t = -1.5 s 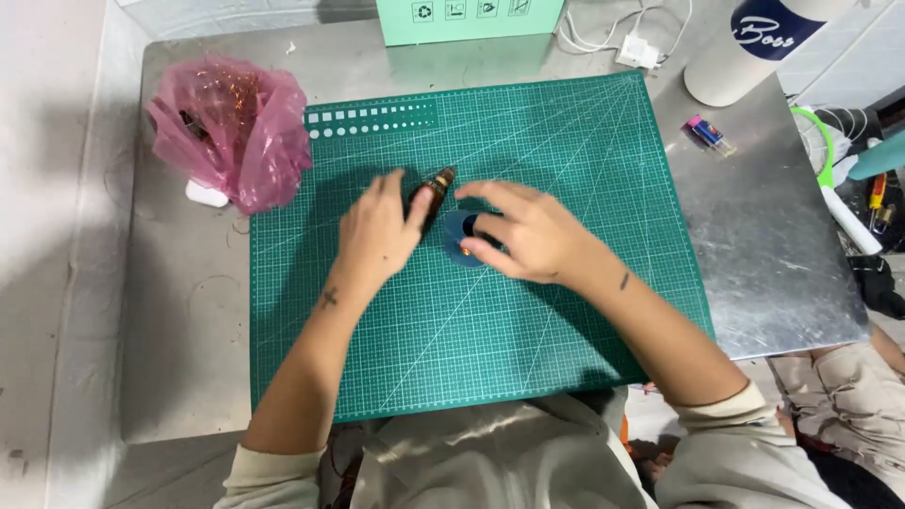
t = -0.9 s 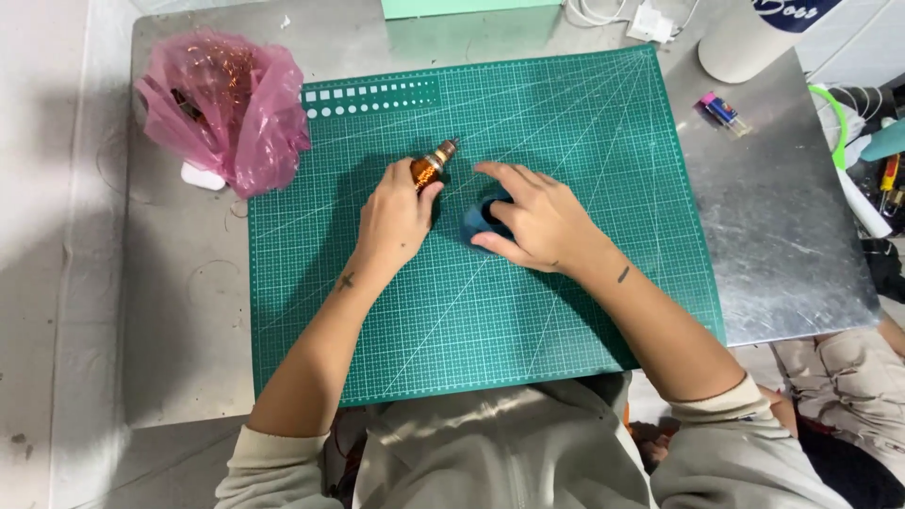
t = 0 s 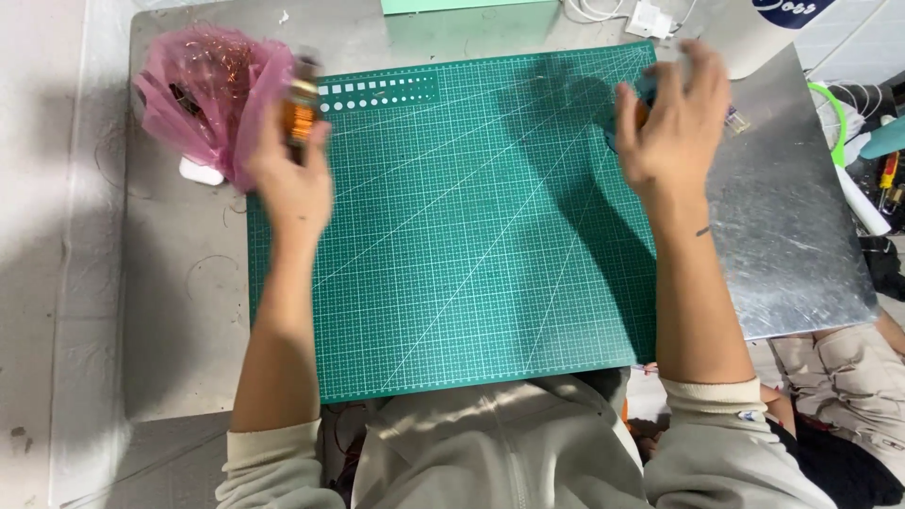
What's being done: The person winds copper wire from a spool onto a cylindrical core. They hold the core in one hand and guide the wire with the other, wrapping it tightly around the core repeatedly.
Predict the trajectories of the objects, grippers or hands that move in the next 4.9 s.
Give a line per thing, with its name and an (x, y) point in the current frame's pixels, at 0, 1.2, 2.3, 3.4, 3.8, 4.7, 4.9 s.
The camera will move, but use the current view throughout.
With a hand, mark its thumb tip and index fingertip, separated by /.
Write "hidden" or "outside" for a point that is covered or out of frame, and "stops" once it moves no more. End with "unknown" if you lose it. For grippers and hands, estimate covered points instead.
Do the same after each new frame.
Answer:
copper-wound cylindrical core: (298, 117) (495, 230) (478, 207) (448, 170) (450, 172) (479, 220) (483, 229)
blue spool of copper wire: (639, 116) (558, 161) stops
left hand: (319, 114)/(275, 68) (483, 243)/(484, 219) (480, 228)/(454, 236) (449, 196)/(426, 189) (450, 193)/(442, 160) (470, 230)/(469, 213) (467, 236)/(467, 221)
right hand: (627, 82)/(648, 80) (502, 190)/(500, 193) (499, 221)/(502, 225) (486, 206)/(488, 212) stops

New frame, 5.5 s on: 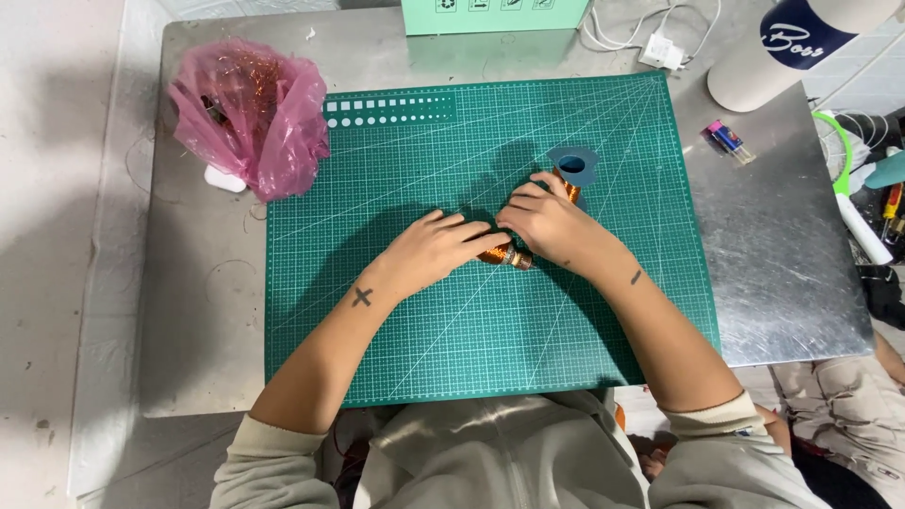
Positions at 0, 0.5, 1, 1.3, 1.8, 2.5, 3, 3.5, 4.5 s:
copper-wound cylindrical core: (493, 250) (492, 251) (492, 250) (488, 250) (461, 195) (405, 151) (273, 119) (429, 167) (508, 241)
blue spool of copper wire: (567, 178) (567, 178) (567, 178) (567, 178) (567, 178) (557, 200) (639, 165) (646, 169) (646, 169)
left hand: (481, 254)/(501, 238) (476, 252)/(499, 234) (479, 253)/(498, 233) (477, 254)/(503, 229) (463, 216)/(467, 176) (414, 165)/(415, 141) (291, 130)/(283, 112) (437, 184)/(428, 150) (493, 253)/(497, 225)
right hand: (500, 226)/(504, 228) (505, 226)/(503, 225) (506, 228)/(505, 226) (511, 216)/(492, 205) (511, 211)/(497, 167) (542, 181)/(564, 209) (636, 119)/(641, 180) (505, 203)/(506, 149) (525, 203)/(511, 203)

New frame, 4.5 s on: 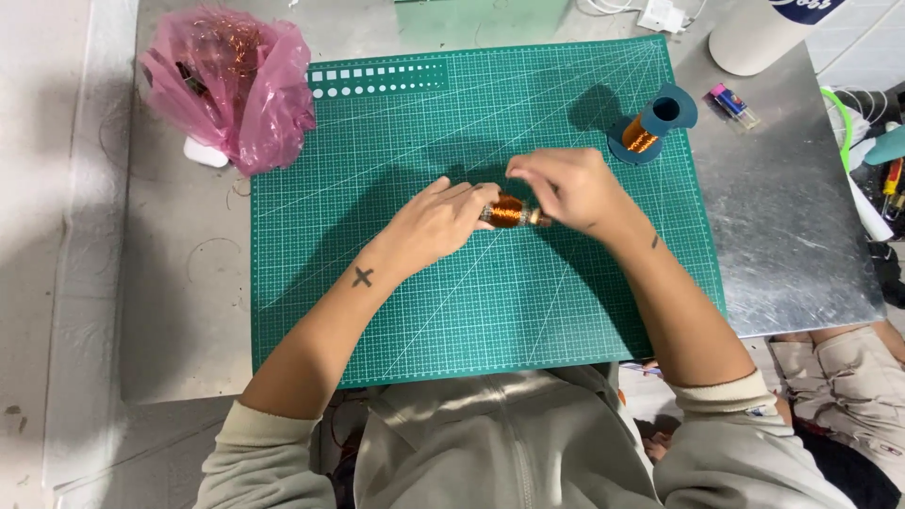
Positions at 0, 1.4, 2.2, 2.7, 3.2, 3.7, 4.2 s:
copper-wound cylindrical core: (503, 212) (453, 158) (453, 152) (440, 164) (479, 241) (441, 153) (367, 103)
blue spool of copper wire: (649, 126) (649, 126) (649, 126) (649, 126) (649, 126) (593, 147) (532, 170)
left hand: (488, 226)/(492, 196) (453, 181)/(453, 131) (459, 172)/(446, 126) (436, 184)/(433, 150) (472, 259)/(495, 225) (443, 170)/(456, 140) (363, 116)/(378, 103)
right hand: (520, 169)/(505, 171) (480, 207)/(480, 211) (487, 199)/(489, 200) (487, 205)/(475, 201) (498, 186)/(488, 180) (494, 186)/(491, 183) (508, 171)/(534, 176)

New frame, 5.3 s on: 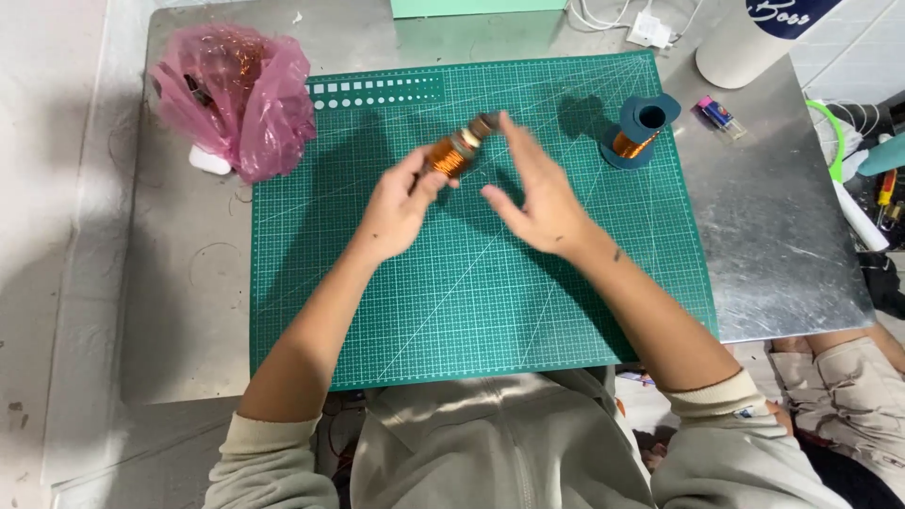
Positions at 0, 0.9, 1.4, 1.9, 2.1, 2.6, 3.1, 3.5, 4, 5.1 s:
copper-wound cylindrical core: (447, 158) (498, 221) (450, 163) (495, 219) (485, 202) (469, 183) (497, 225) (450, 163) (479, 237) (426, 142)
blue spool of copper wire: (638, 133) (638, 133) (638, 133) (638, 133) (638, 133) (638, 133) (638, 133) (638, 133) (638, 133) (515, 174)
left hand: (440, 176)/(453, 155) (485, 235)/(496, 198) (447, 184)/(447, 144) (485, 233)/(501, 188) (481, 222)/(492, 171) (463, 202)/(473, 164) (490, 242)/(499, 185) (451, 181)/(444, 142) (470, 250)/(484, 222) (425, 156)/(431, 126)
right hand: (485, 185)/(494, 116) (514, 178)/(503, 181) (475, 212)/(482, 228) (507, 177)/(493, 182) (494, 208)/(485, 205) (481, 214)/(485, 220) (502, 179)/(500, 194) (483, 202)/(483, 205) (487, 200)/(486, 204) (500, 177)/(527, 173)

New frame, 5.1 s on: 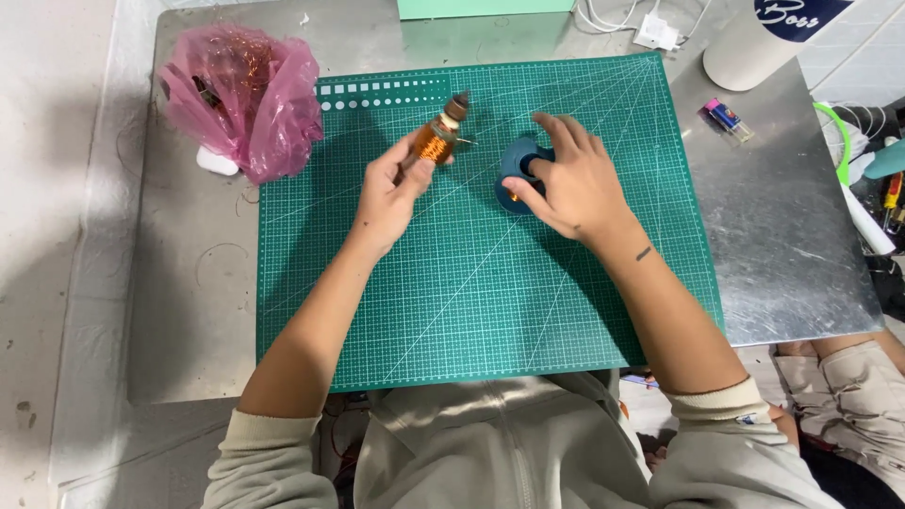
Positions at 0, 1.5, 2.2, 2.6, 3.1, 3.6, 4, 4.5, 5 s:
copper-wound cylindrical core: (434, 144) (473, 177) (470, 183) (504, 222) (474, 186) (495, 209) (466, 180) (487, 212) (465, 184)
blue spool of copper wire: (525, 177) (640, 132) stops
left hand: (433, 158)/(439, 127) (472, 198)/(473, 152) (459, 200)/(470, 165) (492, 234)/(508, 197) (467, 204)/(474, 167) (488, 229)/(501, 187) (459, 200)/(462, 164) (481, 231)/(493, 189) (457, 200)/(456, 168)
right hand: (508, 179)/(534, 175) (482, 205)/(487, 196) (499, 193)/(491, 191) (519, 179)/(509, 195) (495, 210)/(491, 221) (507, 205)/(501, 206) (491, 213)/(491, 220) (514, 213)/(492, 196) (475, 217)/(484, 213)

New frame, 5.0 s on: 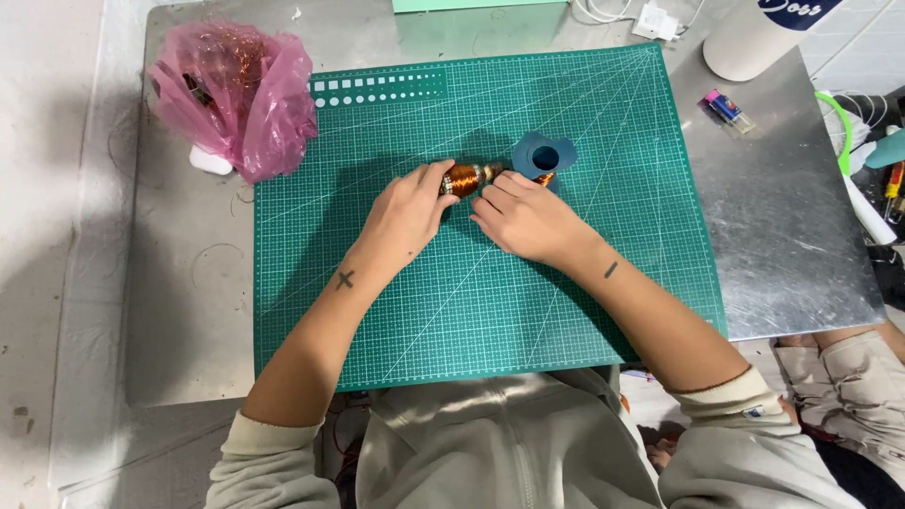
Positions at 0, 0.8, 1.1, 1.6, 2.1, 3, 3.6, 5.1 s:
copper-wound cylindrical core: (462, 180) (466, 201) (472, 186) (475, 180) (467, 182) (433, 163) (341, 121) (460, 194)
blue spool of copper wire: (542, 165) (542, 165) (542, 165) (542, 165) (542, 165) (521, 178) (574, 150) (643, 109)
left hand: (454, 196)/(453, 163) (450, 193)/(455, 194) (463, 193)/(469, 157) (480, 206)/(477, 153) (489, 206)/(486, 152) (457, 177)/(441, 167) (371, 126)/(363, 126) (477, 218)/(465, 194)
right hand: (472, 213)/(482, 208) (466, 207)/(464, 165) (474, 199)/(470, 154) (471, 196)/(481, 147) (477, 196)/(487, 156) (507, 164)/(535, 170) (553, 128)/(582, 169) (485, 195)/(491, 204)

